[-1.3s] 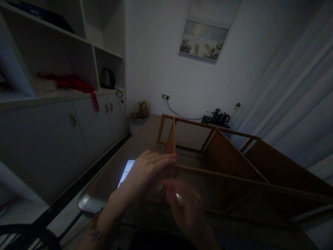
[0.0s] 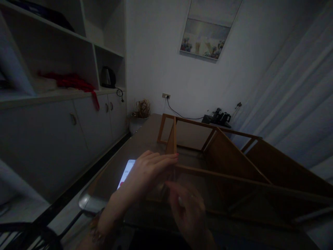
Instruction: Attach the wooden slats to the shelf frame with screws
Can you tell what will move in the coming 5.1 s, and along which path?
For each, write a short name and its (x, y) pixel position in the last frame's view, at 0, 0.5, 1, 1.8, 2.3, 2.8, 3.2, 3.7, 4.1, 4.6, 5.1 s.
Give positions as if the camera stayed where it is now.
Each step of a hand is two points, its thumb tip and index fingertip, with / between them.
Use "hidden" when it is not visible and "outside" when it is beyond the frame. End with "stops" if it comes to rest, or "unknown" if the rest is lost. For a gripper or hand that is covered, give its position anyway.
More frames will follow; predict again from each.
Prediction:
right hand: (172, 192)/(165, 185) (171, 192)/(166, 192) (171, 190)/(167, 190) (165, 193)/(163, 192) (174, 198)/(165, 190) (167, 188)/(160, 181) (176, 189)/(172, 184) (173, 188)/(168, 173) (173, 187)/(178, 168) (175, 194)/(166, 184) (173, 195)/(170, 190)

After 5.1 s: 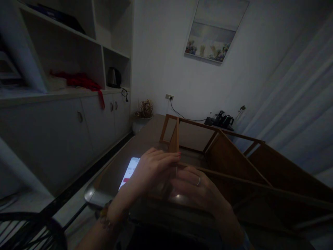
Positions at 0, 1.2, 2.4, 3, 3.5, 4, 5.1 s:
right hand: (175, 190)/(172, 185) (172, 210)/(174, 205) (185, 230)/(184, 234) (186, 224)/(182, 226) (164, 234)/(170, 215) (157, 235)/(154, 228) (158, 233)/(155, 225)

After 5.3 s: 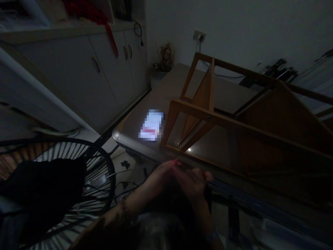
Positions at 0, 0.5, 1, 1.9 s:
right hand: (178, 173)/(173, 167) (182, 169)/(175, 164) (181, 166)/(177, 162) (180, 160)/(178, 158)

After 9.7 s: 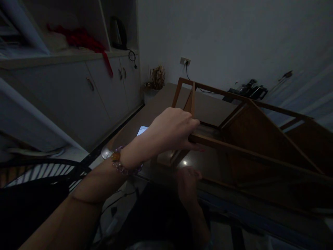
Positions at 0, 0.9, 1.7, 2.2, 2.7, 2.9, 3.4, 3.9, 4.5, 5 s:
left hand: (202, 148)/(187, 131) (208, 149)/(191, 132) (207, 152)/(191, 134) (207, 152)/(191, 135) (208, 152)/(191, 135) (208, 151)/(192, 134) (216, 158)/(214, 119) (161, 176)/(163, 188) (171, 175)/(174, 186) (170, 175)/(172, 187)

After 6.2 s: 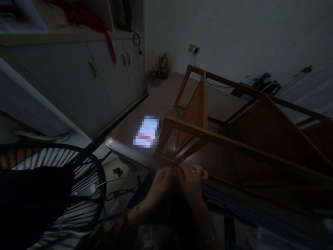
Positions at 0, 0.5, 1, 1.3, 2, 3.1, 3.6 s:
left hand: (173, 167)/(174, 177) (173, 167)/(174, 176) (173, 167)/(174, 176) (173, 167)/(174, 176) (173, 166)/(174, 176) (204, 147)/(208, 129) (218, 145)/(202, 128)

